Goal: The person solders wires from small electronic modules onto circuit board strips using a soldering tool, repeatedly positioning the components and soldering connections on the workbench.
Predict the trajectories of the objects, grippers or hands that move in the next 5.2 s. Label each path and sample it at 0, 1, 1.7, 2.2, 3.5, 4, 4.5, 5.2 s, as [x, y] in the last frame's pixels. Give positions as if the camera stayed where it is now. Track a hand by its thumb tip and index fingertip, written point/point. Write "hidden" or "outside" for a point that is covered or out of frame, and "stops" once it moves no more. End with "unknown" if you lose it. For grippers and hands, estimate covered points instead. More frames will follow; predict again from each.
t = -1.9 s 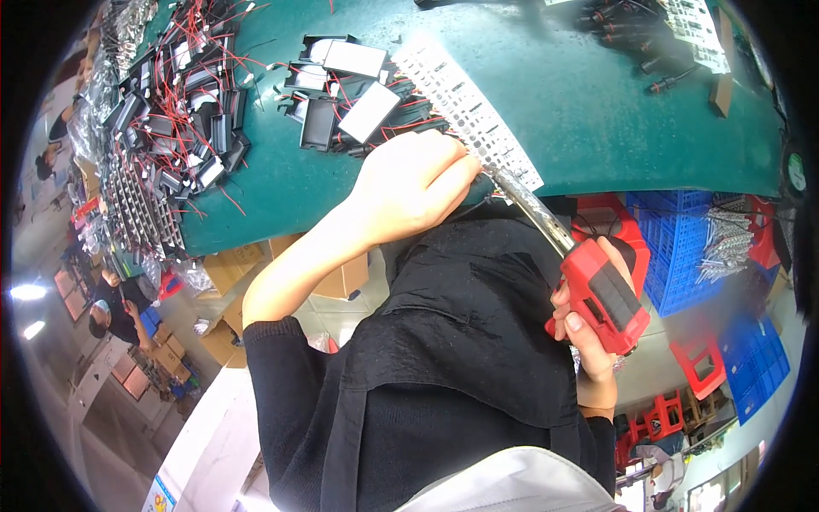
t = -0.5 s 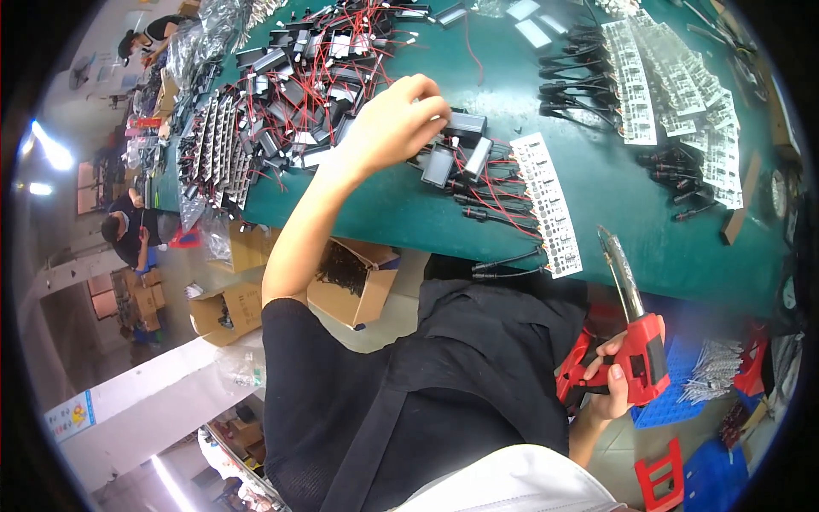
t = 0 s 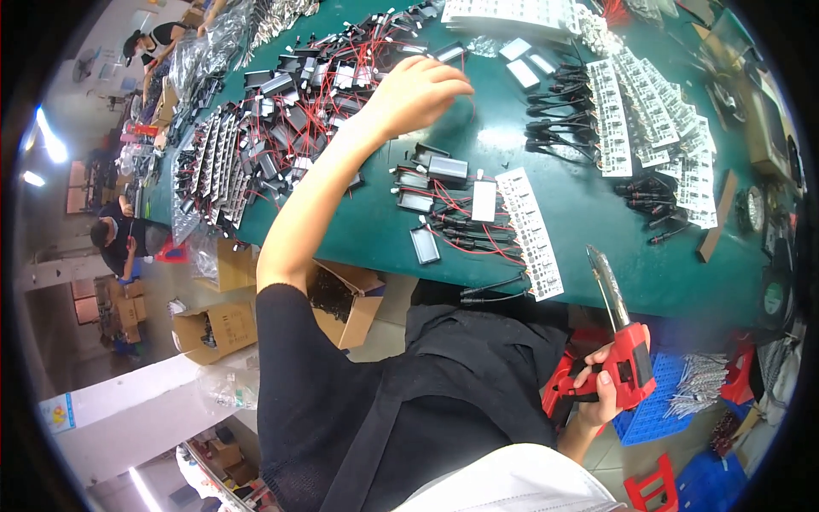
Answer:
red soldering gun: [627, 346] [604, 378] [587, 383] [584, 382] [590, 380] [588, 381] [591, 378] [735, 282]
small black module with wires: [448, 55] [469, 236] [470, 251] [471, 252] [468, 250] stops
left hand: [452, 99]/[467, 91] [512, 284]/[529, 275] [518, 288]/[524, 288] [520, 290]/[528, 290] [523, 285]/[532, 281] [523, 291]/[535, 286] [521, 289]/[534, 283] [531, 305]/[560, 285]
right hand: [606, 374]/[640, 327] [586, 405]/[619, 359] [562, 411]/[596, 365] [561, 409]/[591, 366] [564, 408]/[599, 363] [562, 407]/[592, 364] [565, 406]/[598, 362] [726, 291]/[755, 270]

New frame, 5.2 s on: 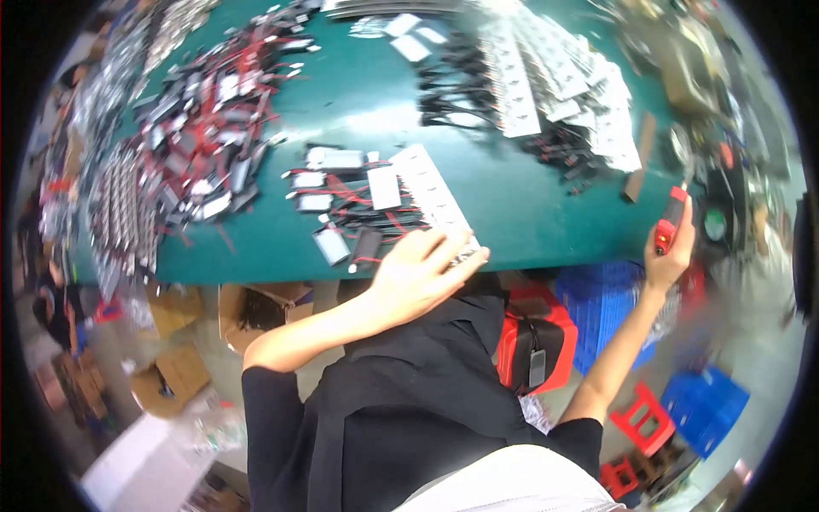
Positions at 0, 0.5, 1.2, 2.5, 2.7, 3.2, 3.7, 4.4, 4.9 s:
red soldering gun: [671, 215] [722, 256] [686, 241] [677, 206] [672, 199] stops
white circuit board strip with cables and modules: [435, 201] [386, 191] hidden [138, 216] [130, 199] [139, 212] stops
left hand: [454, 281]/[480, 255] [370, 228]/[370, 224] unknown
right hand: [662, 225]/[691, 200] [716, 257]/[725, 221] [680, 241]/[684, 213] [681, 202]/[669, 201] [688, 181]/[694, 196] [711, 74]/[710, 65] [703, 72]/[700, 66] [706, 70]/[703, 65] [710, 70]/[706, 65]

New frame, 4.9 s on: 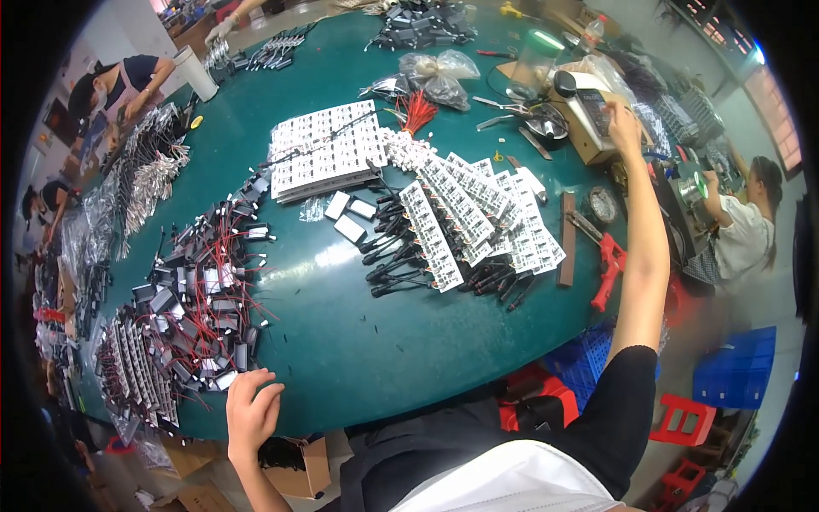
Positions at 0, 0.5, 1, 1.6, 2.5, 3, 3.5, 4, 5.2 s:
red soldering gun: [610, 259] [610, 259] [610, 259] [609, 253] [722, 337] [640, 370] [582, 368] [469, 366] [432, 371]
white circuit board strip with black cables: [431, 236] [431, 236] [431, 236] [431, 236] [414, 349] stops
left hand: [275, 398]/[276, 389] [281, 398]/[282, 390] [287, 395]/[288, 389] [423, 310]/[427, 276] [442, 419]/[444, 379] [247, 314]/[251, 303] [269, 287]/[268, 279] [373, 339]/[377, 329] [353, 340]/[364, 331]
right hand: [612, 108]/[608, 104] [607, 116]/[604, 110] [625, 122]/[624, 115] [607, 254]/[621, 276] [714, 316]/[739, 298] [671, 375]/[677, 321] [614, 375]/[616, 325] [506, 399]/[505, 344] [450, 415]/[465, 362]

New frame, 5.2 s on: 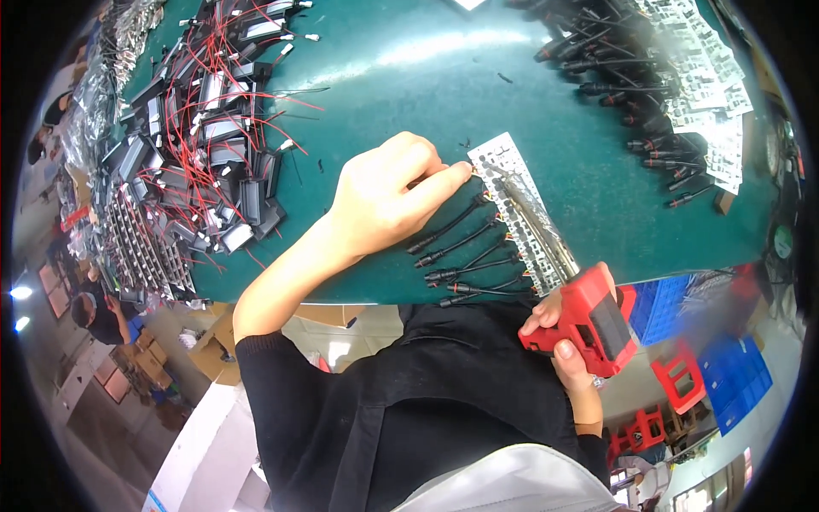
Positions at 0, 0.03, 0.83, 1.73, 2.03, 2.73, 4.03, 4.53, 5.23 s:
red soldering gun: [586, 305] [585, 305] [573, 291] [576, 297] [573, 294] [570, 295] [630, 325] [607, 321] [582, 312]
small black module with wires: hidden hidden hidden hidden hidden hidden [323, 96] [340, 119] [357, 142]
left hand: [437, 176]/[461, 168] [437, 176]/[460, 168] [438, 170]/[457, 164] [445, 172]/[465, 165] [447, 173]/[465, 165] [449, 173]/[464, 164] [304, 81]/[305, 62] [291, 162]/[296, 144] [451, 198]/[474, 190]
right hand: [559, 343]/[594, 257] [556, 342]/[592, 257] [542, 328]/[578, 244] [543, 335]/[578, 251] [542, 331]/[574, 251] [536, 332]/[576, 254] [600, 359]/[641, 277] [581, 357]/[603, 283] [556, 348]/[593, 268]

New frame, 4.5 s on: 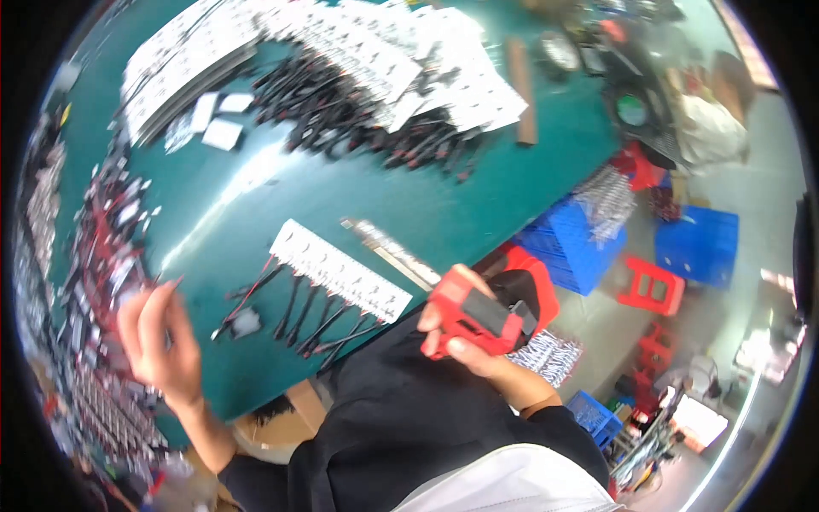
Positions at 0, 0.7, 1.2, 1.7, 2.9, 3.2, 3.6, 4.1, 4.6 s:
red soldering gun: [461, 303] [439, 309] [436, 306] [433, 306] [433, 309] [435, 311] [443, 308] [455, 291] [477, 283]
small black module with wires: [190, 262] [213, 271] [214, 271] [214, 270] [214, 270] [215, 270] [214, 269] [218, 269] [215, 282]
left hand: [170, 296]/[165, 283] [291, 279]/[298, 265] [290, 276]/[297, 262] [289, 274]/[295, 259] [293, 272]/[295, 263] [294, 274]/[296, 264] [293, 271]/[294, 263] [300, 271]/[297, 264] [164, 266]/[168, 249]
right hand: [449, 344]/[443, 276] [429, 349]/[435, 269] [422, 348]/[420, 274] [421, 348]/[418, 276] [420, 347]/[419, 280] [425, 348]/[425, 275] [428, 347]/[431, 270] [453, 333]/[433, 293] [470, 324]/[450, 281]

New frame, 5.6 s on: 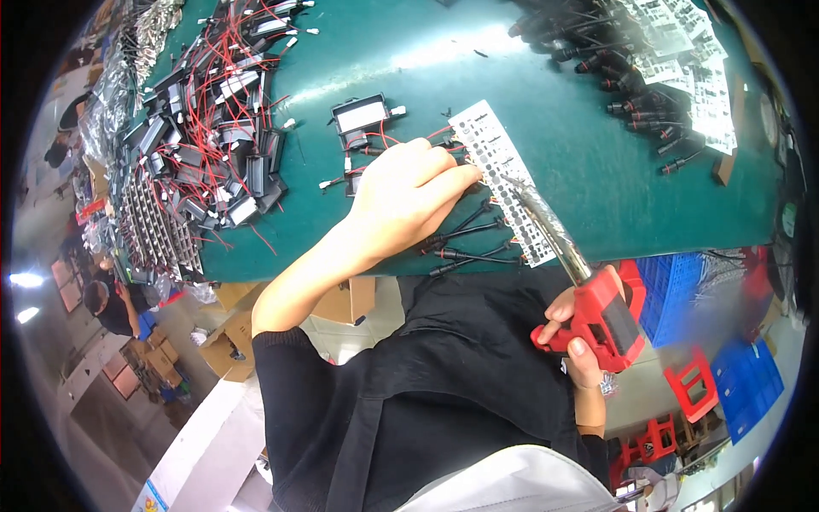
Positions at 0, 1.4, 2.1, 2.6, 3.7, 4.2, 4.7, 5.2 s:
red soldering gun: [600, 305] [582, 295] [575, 292] [579, 294] [624, 299] stops
small black module with wires: hidden hidden hidden hidden hidden [292, 66] [330, 49] [337, 52]
left hand: [459, 185]/[475, 173] [455, 173]/[464, 164] [463, 174]/[471, 168] [461, 177]/[471, 169] [275, 83]/[276, 80] [289, 12]/[302, 2] [305, 21]/outside [318, 58]/[354, 16]
right hand: [576, 338]/[596, 263] [553, 328]/[586, 251] [545, 323]/[581, 252] [550, 327]/[584, 251] [601, 330]/[597, 285] [600, 331]/[627, 257] [599, 329]/[610, 273] [598, 327]/[627, 259]

